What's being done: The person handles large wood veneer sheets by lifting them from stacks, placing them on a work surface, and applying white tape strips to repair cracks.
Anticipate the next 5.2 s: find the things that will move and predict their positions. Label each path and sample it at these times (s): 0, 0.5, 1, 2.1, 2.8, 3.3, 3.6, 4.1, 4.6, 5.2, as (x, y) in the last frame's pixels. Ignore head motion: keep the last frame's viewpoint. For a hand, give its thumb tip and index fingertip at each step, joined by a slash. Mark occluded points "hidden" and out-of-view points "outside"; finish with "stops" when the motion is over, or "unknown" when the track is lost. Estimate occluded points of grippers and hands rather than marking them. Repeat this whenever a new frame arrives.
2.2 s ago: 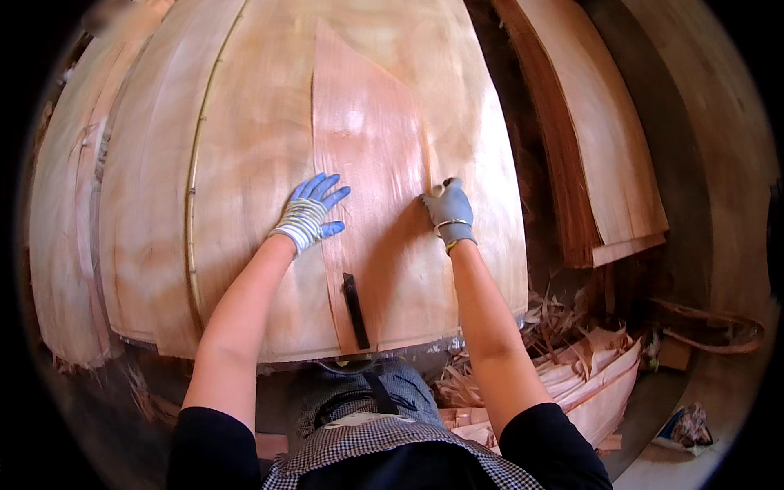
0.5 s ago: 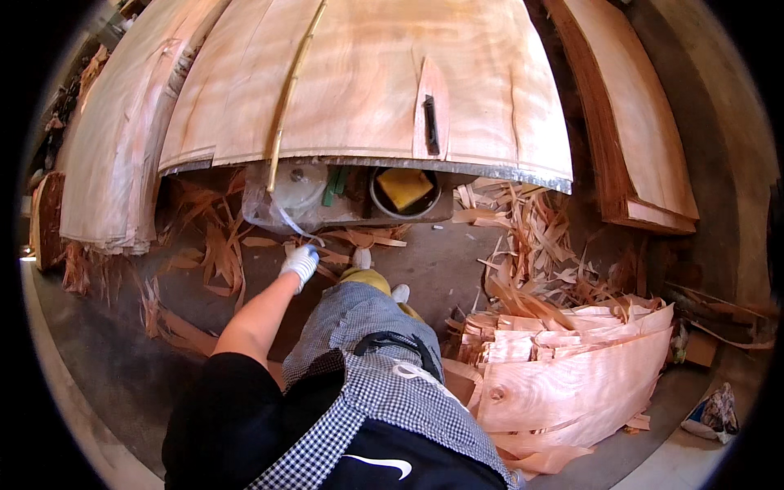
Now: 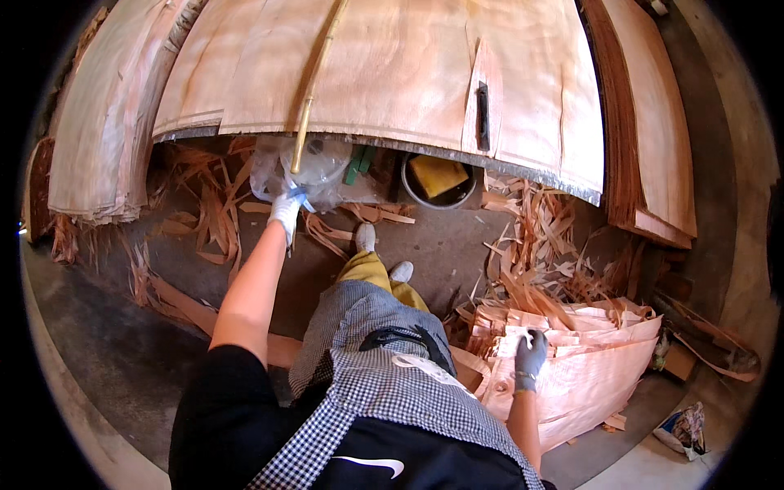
black utility knife: (483, 116) (483, 116) (483, 116) (483, 116) (483, 116) (483, 116) (483, 116) (494, 104) (555, 198) (478, 125)
white tape strip: (295, 191) (363, 196) (420, 200) (405, 183) (531, 66) (473, 42) (472, 35) (486, 43) stops
left hand: (304, 194)/(306, 192) (367, 227)/(371, 219) (405, 211)/(403, 204) (488, 216)/(485, 211) (469, 65)/(451, 32) (479, 76)/(480, 57) (490, 72)/(485, 58) (491, 127)/(484, 97) (474, 159)/(470, 134) (468, 157)/(462, 125)
right hand: (523, 338)/(531, 331) (378, 240)/(378, 235) (433, 200)/(434, 203) (506, 209)/(502, 202) (520, 72)/(518, 79) (497, 64)/(501, 71) (532, 65)/(532, 69) (530, 157)/(522, 155) (543, 198)/(537, 194) (468, 137)/(473, 141)

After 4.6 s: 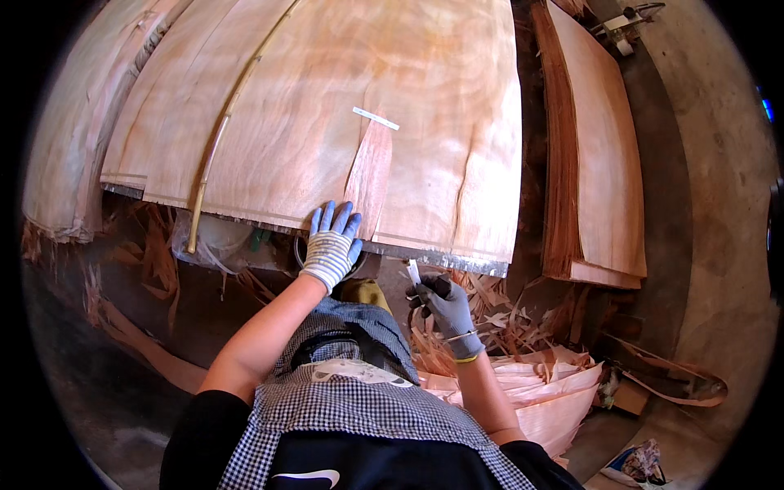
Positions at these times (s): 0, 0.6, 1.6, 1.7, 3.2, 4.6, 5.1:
bamboo stick: (243, 83) (243, 83) (243, 83) (243, 83) (251, 56) (155, 229) (315, 258)
black utility knife: (431, 285) (369, 201) (403, 237) (408, 234) (441, 215) hidden hidden
white tape strip: (376, 119) (376, 119) (376, 119) (376, 119) (376, 119) (376, 119) (350, 121)
large patched veneer sheet: (349, 80) (349, 80) (349, 80) (349, 80) (349, 80) (368, 41) (368, 27)
pointed veneer patch: (370, 175) (370, 175) (370, 175) (370, 175) (370, 175) (370, 175) (327, 179)
left hand: (357, 240)/(355, 215) (351, 239)/(346, 207) (383, 263)/(388, 235) (381, 261)/(387, 235) (214, 210)/(192, 210) (189, 163)/(187, 167) (116, 110)/(138, 103)
right hand: (420, 284)/(417, 279) (359, 215)/(368, 217) (404, 243)/(407, 238) (412, 234)/(415, 230) (430, 221)/(428, 225) (299, 363)/(304, 350) (311, 349)/(319, 347)

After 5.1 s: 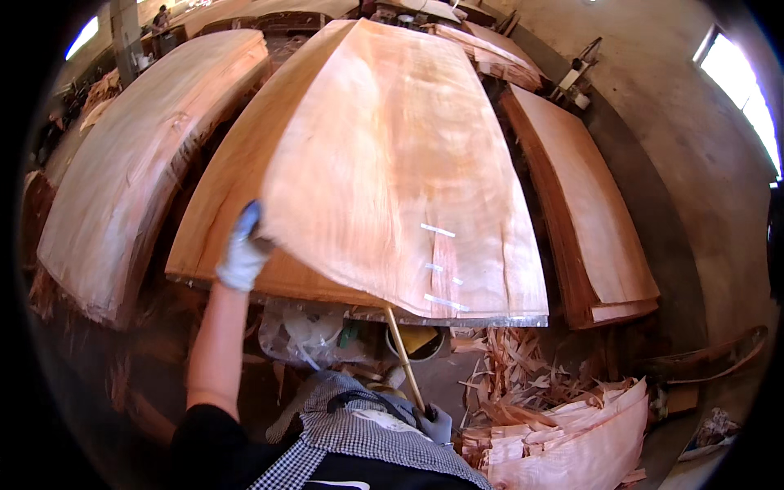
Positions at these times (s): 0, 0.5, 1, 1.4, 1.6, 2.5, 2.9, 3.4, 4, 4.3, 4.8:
bamboo stick: (398, 343) (464, 315) (595, 306) hidden hidden hidden hidden hidden hidden hidden hidden
large patched veneer sheet: (398, 153) (426, 153) (525, 172) (593, 210) (606, 215) (636, 220) (629, 220) (623, 227) (613, 235) (607, 241) (600, 255)
left hand: (255, 206)/(273, 205) (281, 284)/(280, 286) (435, 283)/(427, 282) (538, 291)/(529, 294) (560, 294)/(553, 298) (579, 302)/(578, 307) (596, 300)/(592, 301) (599, 294)/(593, 296) (582, 298)/(577, 298) (582, 298)/(575, 300) (583, 301)/(575, 307)
right hand: (414, 412)/(418, 410) (454, 339)/(453, 346) (580, 325)/(573, 328) (627, 314)/(625, 318) (641, 315)/(640, 317) (680, 281)/(679, 283) (672, 282)/(673, 284) (653, 289)/(653, 290) (647, 290)/(647, 292) (644, 293)/(643, 293) (639, 299)/(638, 297)

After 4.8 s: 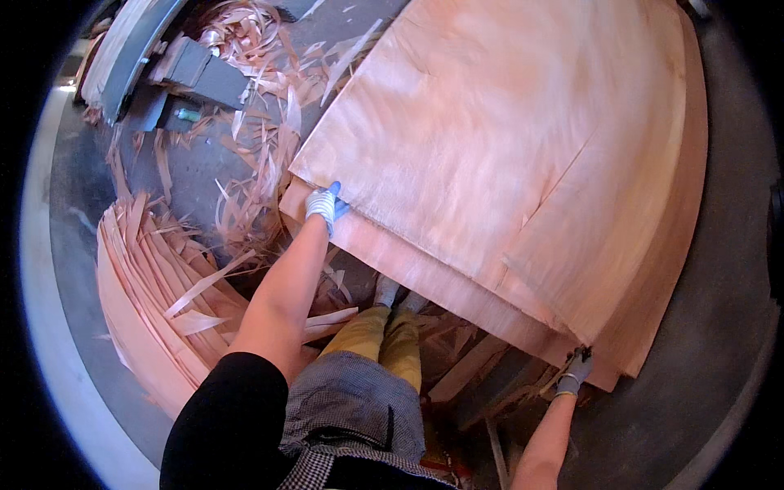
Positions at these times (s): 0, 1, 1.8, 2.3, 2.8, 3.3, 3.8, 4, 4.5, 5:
bamboo stick: hidden (550, 357) (620, 315) (651, 292) (654, 295) (680, 263) (689, 143) (677, 113) (651, 87) (674, 91)
large patched veneer sheet: (508, 135) (504, 150) (538, 141) (554, 106) stops
jagged veneer scrap: hidden hidden (506, 253) (502, 254) (449, 384) hidden hidden hidden hidden hidden
small veneer scrap: hidden hidden (437, 53) (437, 53) (437, 53) (437, 53) (437, 53) (403, 47) (377, 58) hidden
left hand: (337, 182)/(335, 186) (349, 225)/(337, 227) (447, 271)/(450, 251) (498, 270)/(504, 244) (461, 389)/(457, 370) (437, 272)/(437, 252) (468, 108)/(476, 91) (437, 78)/(428, 62) (457, 67)/(458, 45) (279, 155)/(262, 142)
right hand: (579, 349)/(585, 344) (518, 384)/(532, 375) (572, 365)/(572, 365) (571, 393)/(575, 394) (571, 401)/(573, 402) (609, 369)/(613, 368) (589, 377)/(588, 378) (573, 368)/(569, 375) (531, 350)/(529, 356) (540, 347)/(539, 358)

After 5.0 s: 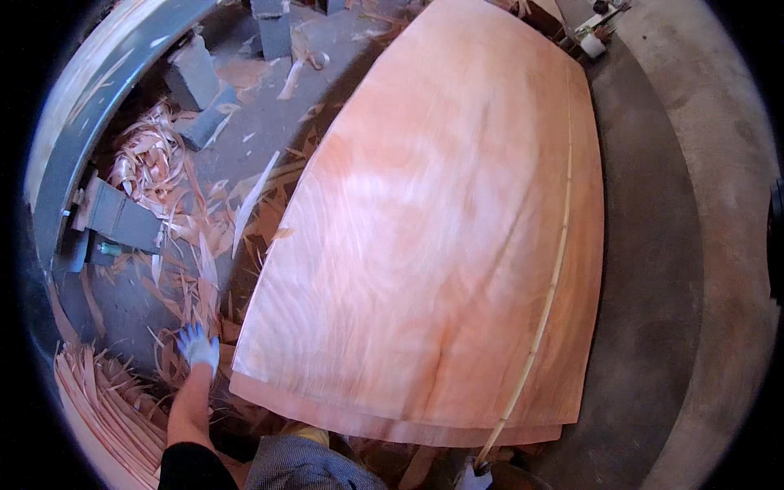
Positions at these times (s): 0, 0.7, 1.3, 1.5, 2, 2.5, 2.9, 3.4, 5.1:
bamboo stick: (561, 251) (441, 341) (106, 42) hidden hidden hidden hidden hidden hidden
black utility knife: hidden hidden hidden hidden (46, 243) (48, 215) (45, 202) hidden hidden
large cracked veneer sheet: hidden hidden (85, 77) (85, 77) (85, 77) (85, 77) (70, 122) (67, 123) (77, 115)
left hand: (215, 339)/(195, 324) (242, 463)/(223, 446) (110, 388)/(107, 375) (71, 349)/(72, 330) unknown
right hand: (470, 459)/(471, 466) (427, 446)/(427, 450) (123, 306)/(129, 318) (68, 296)/(73, 301) (42, 240)/(46, 245) (45, 210)/(47, 213) (42, 201)/(46, 204) unknown

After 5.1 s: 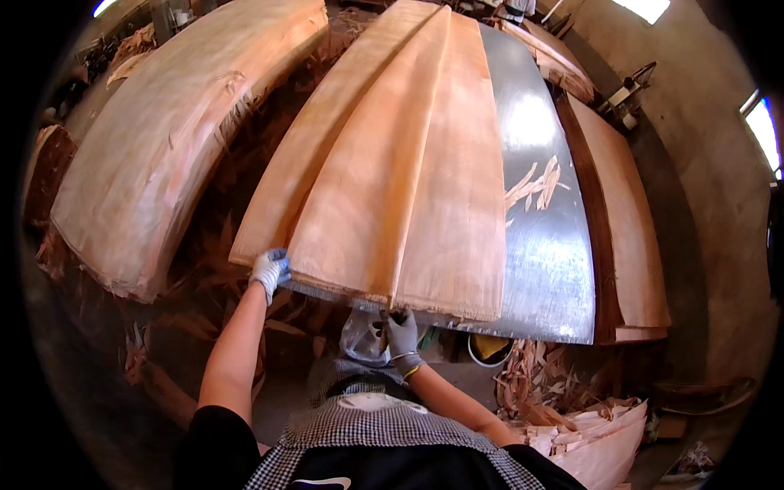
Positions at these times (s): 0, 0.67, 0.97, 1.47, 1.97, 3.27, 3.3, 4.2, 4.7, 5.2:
bamboo stick: (391, 306) (481, 326) hidden hidden hidden (615, 273) (617, 271) (453, 152) stops
large cracked veneer sheet: (404, 171) (384, 146) (402, 171) (492, 195) (512, 197) (511, 215) (513, 215) (556, 219) stops
veneer piece with a knot: outside outside outside outside outside outside outside outside (575, 465) outside
left hand: (285, 253)/(283, 245) (257, 287)/(272, 288) (272, 305)/(295, 294) (332, 345)/(344, 335) (410, 288)/(410, 290) (418, 294)/(402, 297) (415, 295)/(401, 297) (420, 272)/(415, 253) (453, 332)/(466, 312) (511, 419)/(524, 405)
right hand: (386, 311)/(390, 308) (475, 253)/(470, 264) (581, 274)/(586, 273) (599, 343)/(611, 335) (611, 318)/(619, 313) (596, 373)/(596, 373) (596, 373)/(597, 374) (506, 418)/(507, 413) outside outside

